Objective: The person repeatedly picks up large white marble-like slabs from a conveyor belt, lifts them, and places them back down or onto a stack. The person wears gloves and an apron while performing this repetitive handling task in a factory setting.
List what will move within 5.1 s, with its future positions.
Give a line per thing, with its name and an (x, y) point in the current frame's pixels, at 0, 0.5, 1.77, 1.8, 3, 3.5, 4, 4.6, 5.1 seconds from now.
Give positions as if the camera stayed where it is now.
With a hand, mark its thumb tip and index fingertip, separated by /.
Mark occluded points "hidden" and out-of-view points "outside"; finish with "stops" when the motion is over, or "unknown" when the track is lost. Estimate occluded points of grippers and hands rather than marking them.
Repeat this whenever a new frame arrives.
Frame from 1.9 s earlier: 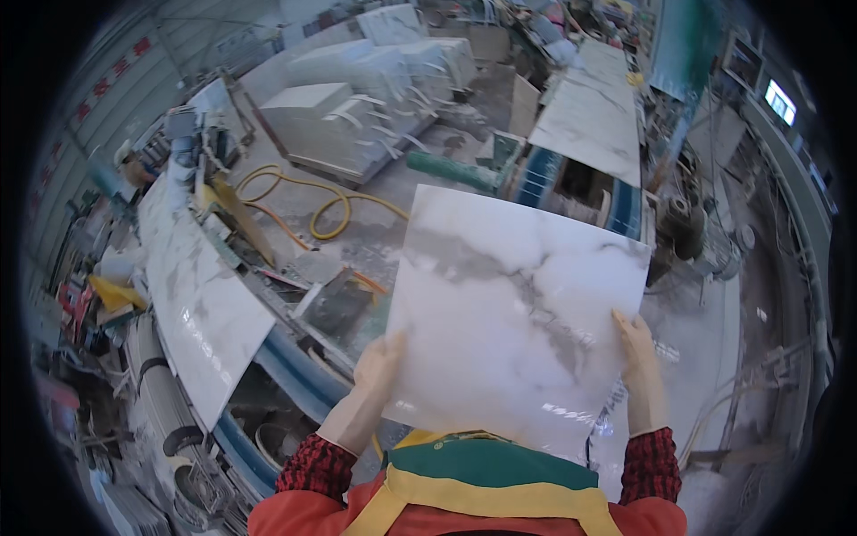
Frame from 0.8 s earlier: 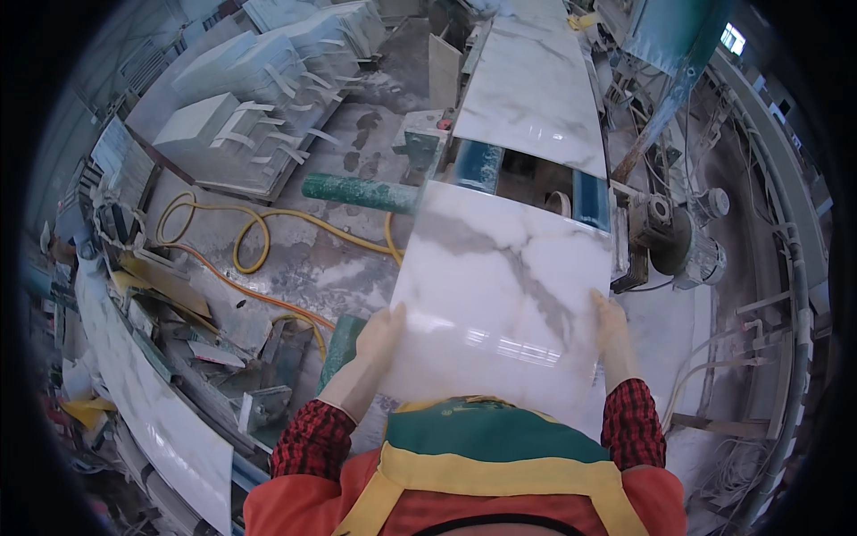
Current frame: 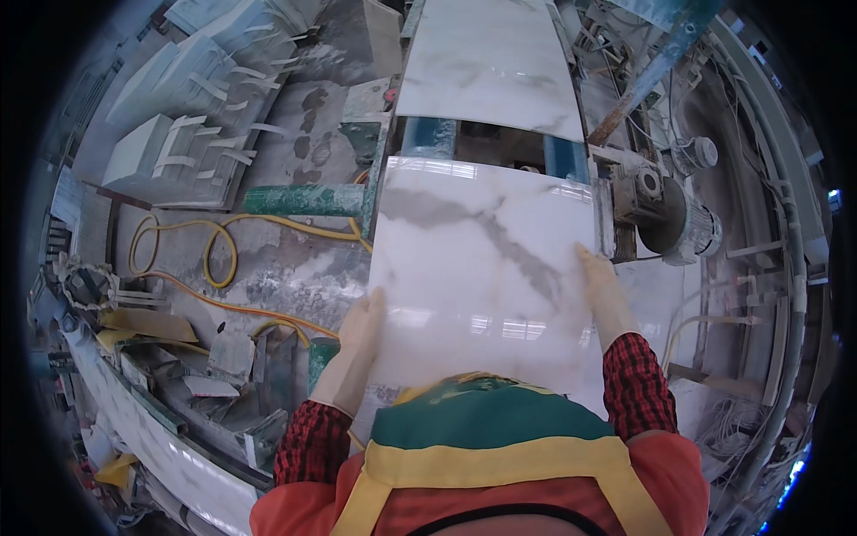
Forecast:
white marble slab with a bold grey vein: (482, 265) (463, 248) (482, 196) (482, 196) (483, 185) (481, 189) stops
left hand: (378, 291)/(375, 301) (375, 268)/(376, 273) (378, 216)/(374, 227) (378, 216)/(375, 226) (386, 205)/(376, 214) (366, 263)/(383, 273) (374, 253)/(386, 260) (236, 359)/(230, 350) (280, 497)/(268, 500)
right hand: (582, 274)/(582, 246) (578, 350)/(577, 328) (563, 307)/(574, 291) (564, 300)/(575, 291) (574, 315)/(571, 278) (585, 284)/(578, 260) (573, 290)/(546, 291) (535, 250)/(511, 262) (530, 236)/(509, 250)

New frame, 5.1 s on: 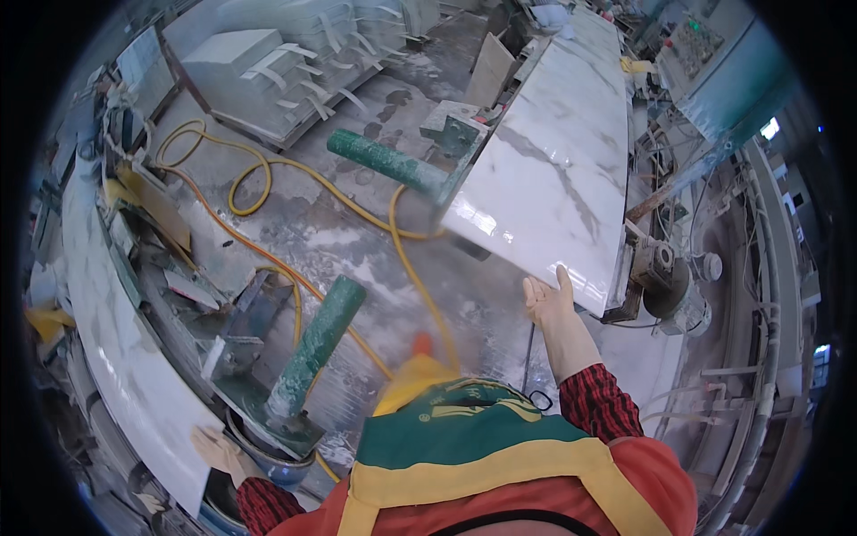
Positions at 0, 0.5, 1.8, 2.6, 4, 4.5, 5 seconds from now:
left hand: (207, 429)/(192, 428) (206, 427)/(193, 424) (216, 422)/(204, 423) (194, 455)/(179, 447) (181, 451)/(168, 446) stops
right hand: (563, 267)/(537, 277) (560, 264)/(544, 272) (459, 376)/(457, 378) (440, 418)/(449, 416) (398, 426)/(406, 412) (400, 433)/(409, 417) (402, 435)/(407, 425)

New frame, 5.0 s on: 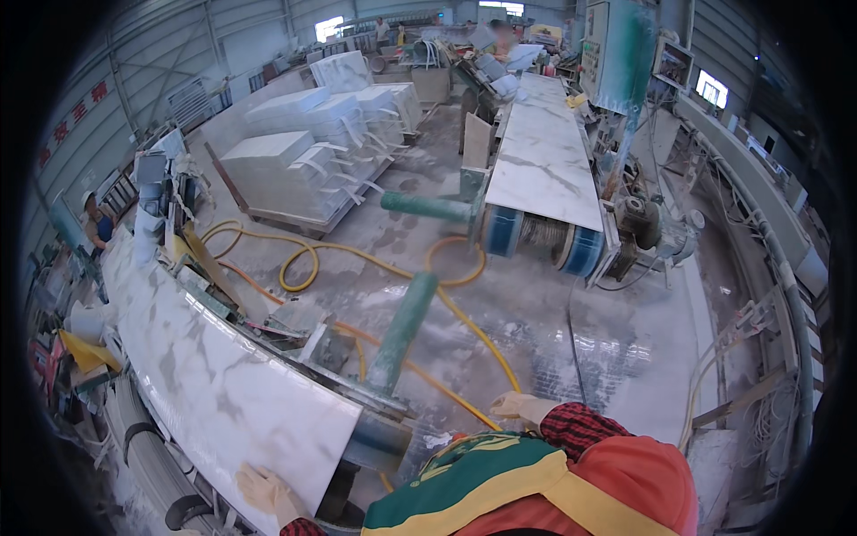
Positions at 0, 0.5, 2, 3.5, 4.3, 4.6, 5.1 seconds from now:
left hand: (258, 469)/(243, 466) (265, 472)/(249, 469) (281, 472)/(261, 470) (290, 469)/(269, 474) (292, 473)/(273, 474) (286, 479)/(272, 479) (312, 492)/(287, 487)
right hand: (489, 411)/(490, 408) (491, 415)/(491, 411) (387, 390)/(380, 371) (266, 351)/(250, 351) (314, 382)/(300, 359) (358, 415)/(339, 388) (407, 432)/(382, 409)

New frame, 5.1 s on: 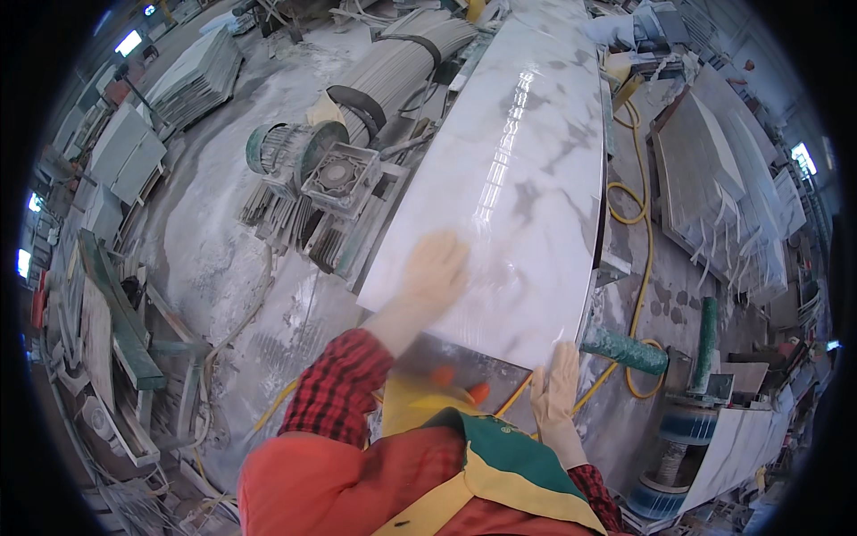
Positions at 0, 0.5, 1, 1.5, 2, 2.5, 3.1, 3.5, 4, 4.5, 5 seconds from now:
white marble slab with soft grey patches: (485, 275) (485, 275) (489, 268) (494, 261) (492, 269) (490, 269) (484, 284) (478, 285) (466, 286) (488, 290) (545, 297)
left hand: (463, 273)/(464, 244) (394, 308)/(399, 280) (417, 239)/(420, 211) (432, 194)/(434, 169) (431, 184)/(433, 161) (381, 289)/(384, 263) (358, 335)/(361, 322) (387, 332)/(373, 319) (424, 269)/(425, 263) (499, 170)/(479, 167) (531, 158)/(494, 151)
right hand: (539, 371)/(564, 346) (536, 398)/(555, 370) (529, 361)/(555, 334) (516, 367)/(540, 338) (515, 372)/(539, 344) (517, 362)/(541, 336) (518, 384)/(543, 362) (514, 408)/(535, 400) (468, 383)/(460, 387) (476, 382)/(462, 373) (518, 400)/(507, 387)

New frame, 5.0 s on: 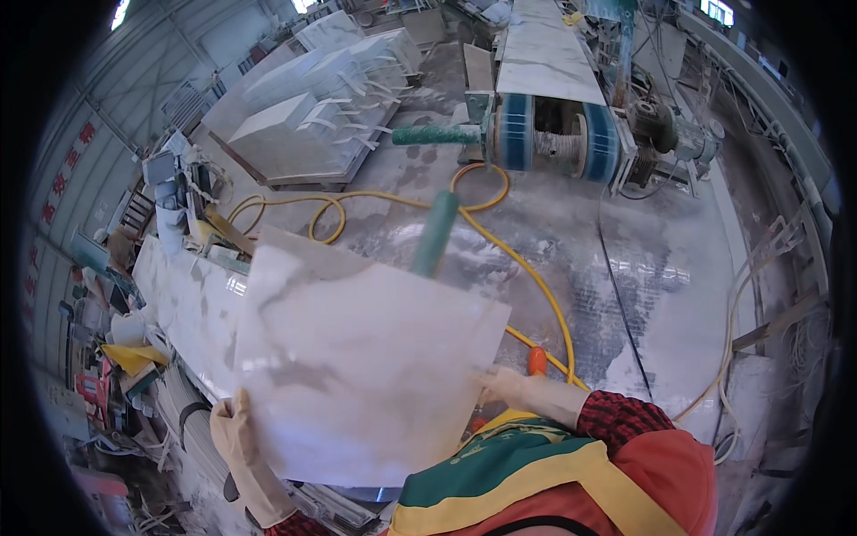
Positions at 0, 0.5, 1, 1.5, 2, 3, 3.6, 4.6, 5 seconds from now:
white marble slab with soft grey patches: (362, 362) (512, 162) (561, 175) (550, 140) (548, 125) (550, 112) (554, 109) (555, 104) (568, 99)
left hand: (240, 390)/(241, 414) (358, 265)/(374, 284) (452, 203)/(450, 227) (476, 156)/(468, 174) (484, 143)/(480, 158) (489, 134)/(481, 149) (489, 134)/(479, 149) (529, 120)/(527, 105) (531, 116)/(527, 103)
right hand: (468, 371)/(465, 374) (578, 158)/(577, 161) (609, 178)/(613, 176) (605, 158)/(615, 162) (619, 186)/(619, 196) (614, 162)/(617, 174) (615, 163)/(616, 173) (587, 145)/(598, 130) (581, 120)/(593, 112)

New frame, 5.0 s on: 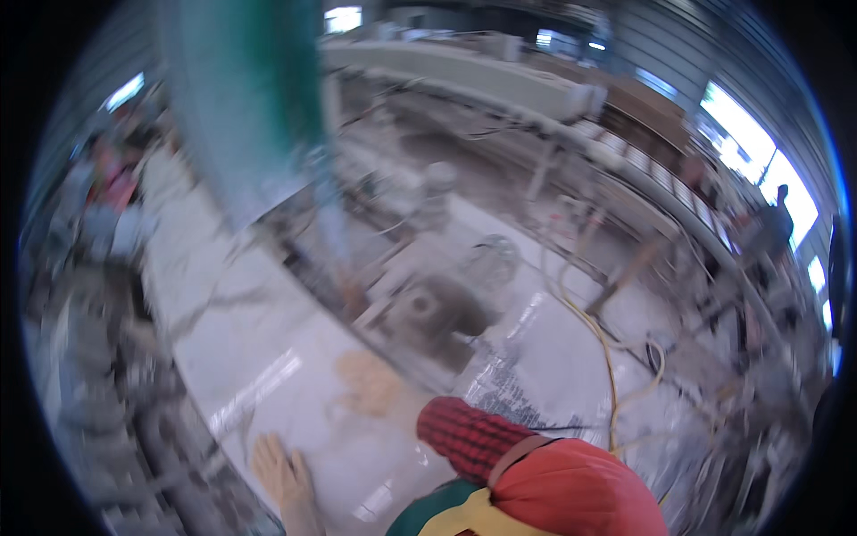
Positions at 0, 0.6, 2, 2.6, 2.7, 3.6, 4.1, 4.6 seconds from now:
white marble slab with soft grey patches: (328, 426) (469, 488) (503, 502) (443, 461) (453, 462) (537, 503) (537, 503) hidden
left hand: (297, 457)/(270, 438) (282, 448)/(262, 427) (370, 480)/(361, 458) (357, 450)/(360, 425) (347, 457)/(347, 432) (315, 504)/(295, 488) (401, 445)/(394, 416) (423, 436)/(423, 407)
right hand: (345, 397)/(341, 363) (358, 516)/(338, 508) (500, 455)/(500, 452) (556, 474)/(554, 475) (556, 476)/(554, 477) (546, 506)/(547, 500) (529, 515)/(528, 514) outside

